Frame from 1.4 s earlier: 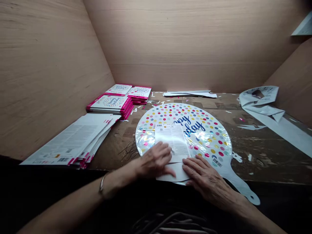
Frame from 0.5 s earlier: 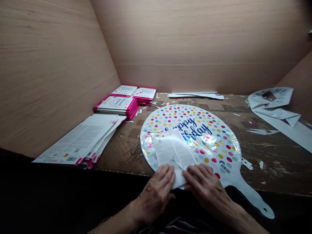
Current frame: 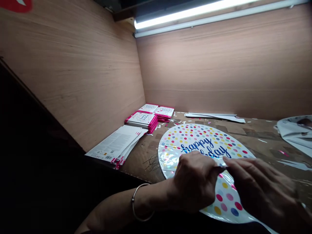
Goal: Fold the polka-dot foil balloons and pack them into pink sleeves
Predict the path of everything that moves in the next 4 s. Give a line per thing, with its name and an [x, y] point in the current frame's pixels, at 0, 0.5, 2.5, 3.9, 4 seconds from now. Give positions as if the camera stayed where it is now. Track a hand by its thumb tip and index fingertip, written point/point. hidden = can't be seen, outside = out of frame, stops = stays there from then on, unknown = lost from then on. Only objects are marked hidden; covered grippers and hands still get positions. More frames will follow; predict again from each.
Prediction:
pink and white birthday sleeve: [220, 166] [196, 193] hidden [143, 115] [143, 115]
polka-dot foil balloon: [207, 150] [207, 150] [207, 150] [215, 148] [218, 150]
left hand: [218, 169]/[216, 177] [217, 152]/[213, 158] unknown
right hand: [239, 178]/[223, 164] [220, 156]/[208, 150] [228, 171]/[219, 158] [244, 159]/[234, 155] [252, 169]/[240, 160]

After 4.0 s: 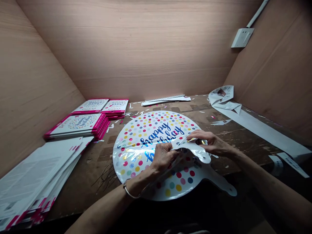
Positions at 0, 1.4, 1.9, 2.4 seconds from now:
polka-dot foil balloon: [162, 150] [156, 136] [149, 137] [144, 134]
left hand: [179, 151]/[170, 157] [142, 126]/[138, 132] [135, 132]/[130, 135] [131, 173]/[136, 165]
right hand: [197, 146]/[188, 141] [209, 151]/[200, 149] [185, 120]/[185, 117] [175, 114]/[173, 107]

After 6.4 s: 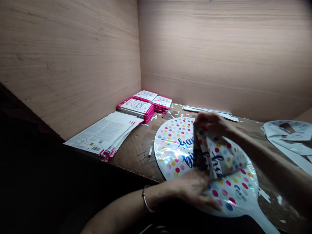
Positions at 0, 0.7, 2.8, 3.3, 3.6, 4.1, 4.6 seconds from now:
polka-dot foil balloon: [217, 156] [209, 163] [198, 144] [198, 144] [197, 144] [199, 147] [209, 150]
left hand: [223, 213]/[215, 186] [193, 185]/[196, 158] [195, 137]/[191, 140] [195, 133]/[192, 135] [193, 132]/[190, 133] [200, 132]/[196, 131] [217, 138]/[211, 136]
right hand: [197, 124]/[199, 126] [210, 215]/[199, 198] [207, 141]/[203, 143] [208, 140]/[210, 146] [210, 141]/[210, 144] [208, 142]/[210, 144] [222, 142]/[216, 130]

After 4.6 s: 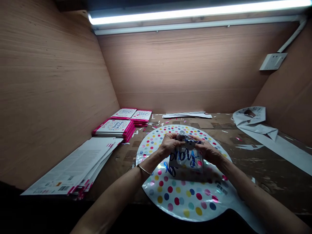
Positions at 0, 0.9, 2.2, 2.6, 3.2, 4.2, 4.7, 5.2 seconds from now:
polka-dot foil balloon: [186, 156] [180, 169] [203, 154] [207, 156] [212, 158] [200, 158] [193, 159] [187, 159]
pink and white birthday sleeve: [71, 164] [71, 164] [115, 166] [166, 165] [163, 167] stops
left hand: [188, 143]/[184, 141] [181, 154]/[175, 153] [92, 200]/[111, 181] [186, 188]/[181, 182] [194, 176]/[190, 175] [198, 180]/[195, 181] [197, 181]/[195, 181] [198, 187]/[195, 186]
right hand: [193, 145]/[190, 134] [186, 160]/[179, 147] [208, 151]/[209, 143] unknown

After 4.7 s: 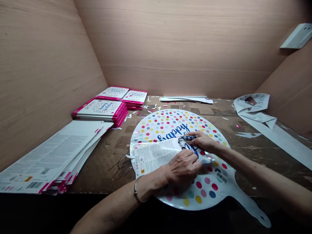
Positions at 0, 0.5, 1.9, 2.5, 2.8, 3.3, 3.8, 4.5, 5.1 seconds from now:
polka-dot foil balloon: [194, 148] [187, 148] hidden hidden hidden hidden hidden hidden hidden
pink and white birthday sleeve: [160, 157] [160, 157] [161, 161] [165, 159] [165, 160] [165, 160] [166, 166] [166, 161] [166, 165]
left hand: [197, 171]/[194, 170] [197, 176]/[194, 175] [156, 171]/[154, 152] [187, 174]/[180, 153] [185, 171]/[180, 152] [182, 171]/[179, 153] [186, 189]/[183, 157] [181, 179]/[181, 156] [183, 190]/[184, 158]
right hand: [187, 144]/[184, 140] [194, 158]/[185, 156] [178, 170]/[172, 170] [190, 167]/[186, 170] [188, 167]/[189, 171] [187, 171]/[182, 169] [203, 133]/[200, 132] [188, 179]/[182, 178] [212, 125]/[213, 132]

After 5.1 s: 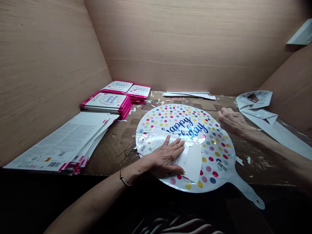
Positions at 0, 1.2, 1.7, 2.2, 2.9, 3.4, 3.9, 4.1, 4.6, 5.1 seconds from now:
pink and white birthday sleeve: [170, 152] [170, 149] [169, 150] [173, 155] [170, 159] [171, 152] [171, 157] [167, 162] [169, 156] [168, 148]
left hand: [185, 174]/[187, 147] [189, 170]/[186, 146] [188, 169]/[186, 147] [181, 173]/[188, 155] [177, 209]/[175, 175] [172, 190]/[172, 173] [178, 206]/[173, 177] outside/[180, 219] [166, 192]/[169, 182] [158, 172]/[167, 165]
right hand: [214, 117]/[215, 124] [193, 160]/[194, 163] [195, 164]/[191, 165] [215, 125]/[208, 124] [199, 193]/[185, 184] [188, 185]/[184, 181] [191, 188]/[183, 184] [193, 188]/[184, 186] [192, 185]/[184, 182] [181, 159]/[183, 160]

